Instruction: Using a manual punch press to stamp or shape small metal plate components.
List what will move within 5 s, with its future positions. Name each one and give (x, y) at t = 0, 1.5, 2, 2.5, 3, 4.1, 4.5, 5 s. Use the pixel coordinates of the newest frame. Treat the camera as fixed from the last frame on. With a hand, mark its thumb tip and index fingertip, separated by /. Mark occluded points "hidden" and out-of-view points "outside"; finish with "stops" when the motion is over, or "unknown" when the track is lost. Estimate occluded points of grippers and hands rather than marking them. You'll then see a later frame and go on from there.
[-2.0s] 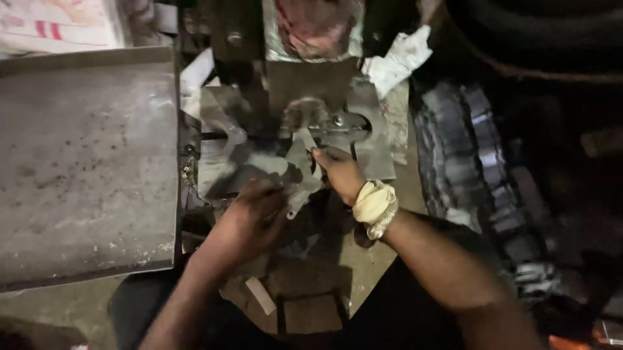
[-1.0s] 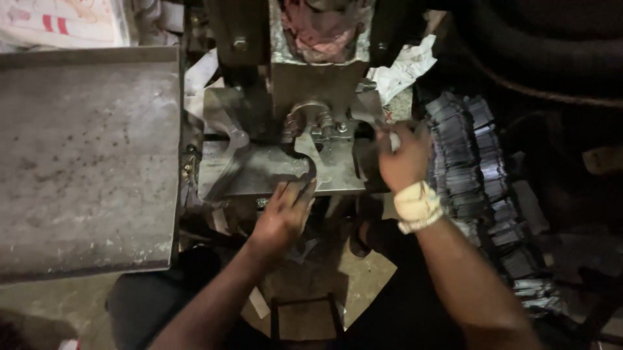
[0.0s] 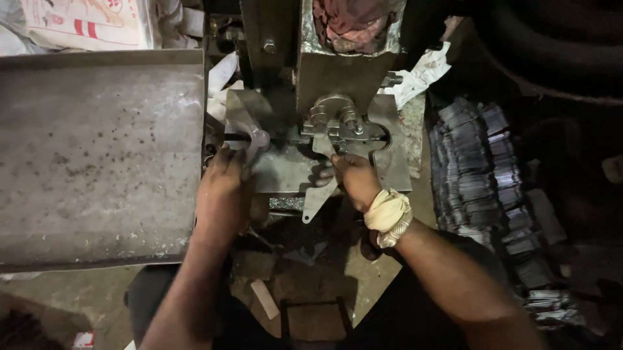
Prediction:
notched flat metal plate: (329, 177) (398, 128) (397, 146) (397, 146) (397, 146) (397, 146) hidden hidden
notched flat metal plate: (257, 139) (336, 166) (333, 164) (337, 166) (319, 219) (321, 180) (398, 174) (396, 132)
notched flat metal plate: hidden (261, 142) (261, 142) (261, 142) (259, 142) (283, 171) (337, 168) (334, 173)
left hand: (246, 177)/(240, 151) (322, 214)/(327, 196) (328, 209)/(331, 188) (248, 172)/(239, 148) (246, 176)/(244, 148) (295, 216)/(303, 192) (330, 212)/(333, 190) (327, 215)/(330, 191)
right hand: (335, 158)/(328, 165) (396, 135)/(402, 128) (340, 202)/(332, 169) (345, 182)/(343, 183) (320, 216)/(316, 219) (337, 157)/(329, 162) (399, 168)/(399, 165) (400, 138)/(404, 130)

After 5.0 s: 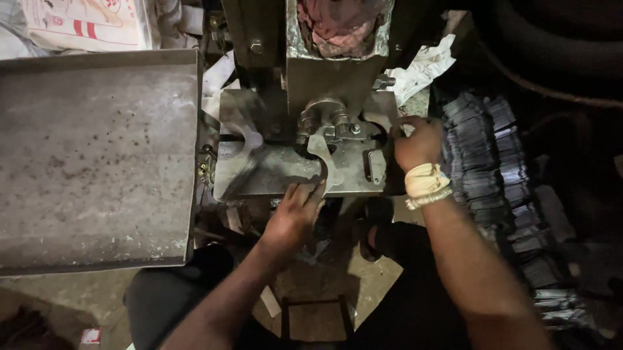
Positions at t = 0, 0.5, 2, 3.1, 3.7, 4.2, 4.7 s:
notched flat metal plate: (328, 165) (325, 159) (362, 180) (392, 136) (392, 136) (392, 136) hidden
notched flat metal plate: (251, 140) (251, 140) (329, 163) (325, 157) (326, 166) (329, 169) (384, 164)
notched flat metal plate: hidden hidden (256, 137) (256, 137) (254, 131) (285, 152) (327, 156)
left hand: (321, 207)/(324, 183) (321, 206)/(323, 183) (315, 205)/(319, 183) (320, 202)/(321, 182) (242, 164)/(240, 139) (266, 175)/(270, 151) (319, 198)/(322, 176)
right hand: (395, 131)/(400, 123) (336, 194)/(324, 165) (372, 170)/(369, 166) (336, 192)/(324, 162) (334, 152)/(330, 162) (333, 147)/(323, 154) (387, 157)/(387, 154)

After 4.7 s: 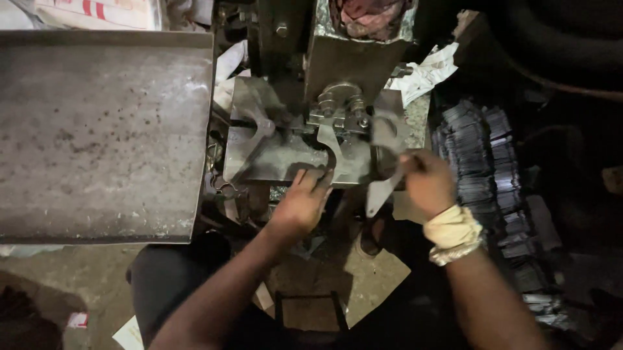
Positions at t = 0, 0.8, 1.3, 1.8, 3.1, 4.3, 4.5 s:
notched flat metal plate: (393, 165) (397, 127) hidden hidden hidden hidden hidden
notched flat metal plate: (336, 156) (337, 158) hidden hidden (415, 133) (425, 155) (425, 155)
notched flat metal plate: (264, 126) (264, 126) hidden hidden (355, 181) (353, 193) (352, 191)
left hand: (327, 197)/(330, 175) (330, 193)/(332, 173) (330, 224)/(331, 185) (282, 182)/(278, 149) (348, 223)/(351, 199) (271, 186)/(267, 163) (271, 189)/(270, 159)
right hand: (397, 159)/(396, 156) (371, 162)/(374, 145) (353, 186)/(350, 171) unknown

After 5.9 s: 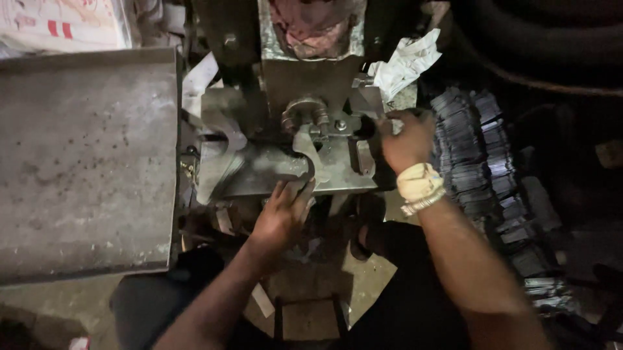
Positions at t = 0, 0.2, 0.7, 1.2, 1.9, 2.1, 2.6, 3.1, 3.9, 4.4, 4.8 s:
notched flat metal plate: (314, 160) (315, 162) (301, 197) (314, 166) (348, 172) (386, 156) (390, 120) (379, 132) (379, 132) (379, 132) hidden
notched flat metal plate: (236, 140) (236, 140) (236, 140) (236, 128) (314, 154) (319, 154) (320, 156) (312, 154) (309, 164) (312, 172) (393, 154)
notched flat metal plate: hidden hidden hidden hidden (241, 132) (241, 132) (241, 132) (241, 132) (233, 126) (301, 176) (321, 162)
left hand: (309, 203)/(312, 179) (311, 203)/(313, 178) (281, 205)/(283, 180) (228, 167)/(220, 142) (298, 196)/(305, 174) (310, 196)/(313, 173) (306, 203)/(314, 174) (307, 206)/(312, 182) (226, 164)/(223, 138) (296, 211)/(302, 192) (314, 202)/(315, 177)
right hand: (381, 125)/(391, 119) (367, 150)/(369, 139) (321, 203)/(313, 190) (316, 145)/(317, 157) (359, 162)/(356, 159) (392, 148)/(392, 143) (391, 121)/(391, 113) (325, 192)/(312, 163) (313, 145)/(306, 158) (331, 157)/(326, 160) (403, 137)/(400, 136)

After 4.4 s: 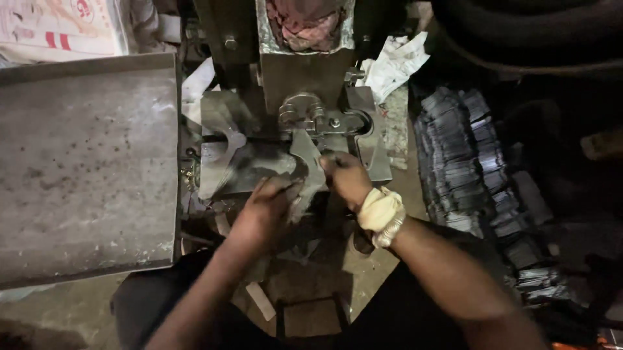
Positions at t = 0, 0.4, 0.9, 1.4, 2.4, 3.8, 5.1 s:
notched flat metal plate: (311, 171) (392, 152) (384, 115) (388, 136) (388, 136) hidden hidden
notched flat metal plate: (300, 175) (320, 161) (317, 159) (318, 168) (318, 173) (386, 135) (386, 135)
notched flat metal plate: (236, 140) (236, 140) (236, 140) (236, 140) (256, 137) (314, 159) (314, 170)
notched flat metal plate: hidden hidden hidden hidden hidden (243, 139) (285, 159)
left hand: (296, 210)/(301, 191) (314, 201)/(314, 175) (306, 201)/(311, 177) (309, 210)/(310, 188) (245, 173)/(245, 149) (313, 200)/(314, 179) (263, 189)/(265, 179)
right hand: (330, 156)/(326, 159) (402, 134)/(399, 133) (383, 129)/(385, 118) (326, 197)/(316, 173) (323, 151)/(317, 163) (337, 183)/(326, 163) (324, 151)/(318, 154)

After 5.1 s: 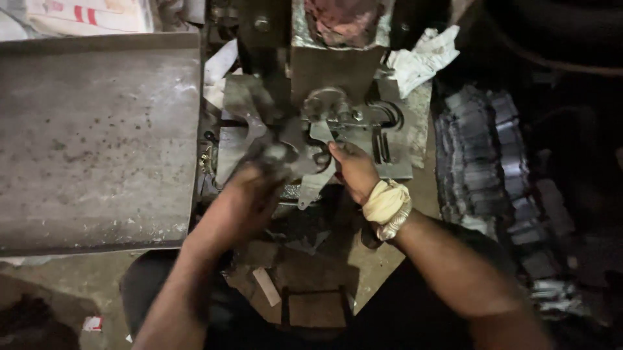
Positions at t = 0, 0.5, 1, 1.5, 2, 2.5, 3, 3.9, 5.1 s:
notched flat metal plate: (324, 165) (425, 160) (415, 127) (403, 123) (403, 123) (403, 123) (403, 123) hidden hidden
notched flat metal plate: (295, 154) (332, 154) (321, 150) (325, 151) (336, 177) (328, 165) (371, 170) (396, 125) (396, 125)
notched flat metal plate: hidden (253, 133) (253, 133) (253, 133) (253, 133) (258, 127) (331, 151) (334, 154) (319, 163)
notched flat metal plate: hidden hidden hidden hidden hidden hidden (258, 130) (258, 130) (244, 126)
left hand: (271, 184)/(274, 174) (320, 200)/(325, 173) (307, 197)/(314, 169) (316, 206)/(320, 187) (256, 172)/(248, 138) (243, 167)/(242, 138) (314, 194)/(324, 177) (324, 194)/(328, 176) (240, 176)/(238, 139)
right hand: (334, 146)/(328, 149) (429, 139)/(427, 137) (415, 107)/(414, 105) (401, 129)/(412, 112) (339, 173)/(330, 169) (334, 146)/(323, 152) (382, 167)/(381, 164) (384, 144)/(386, 133) (325, 146)/(318, 154)

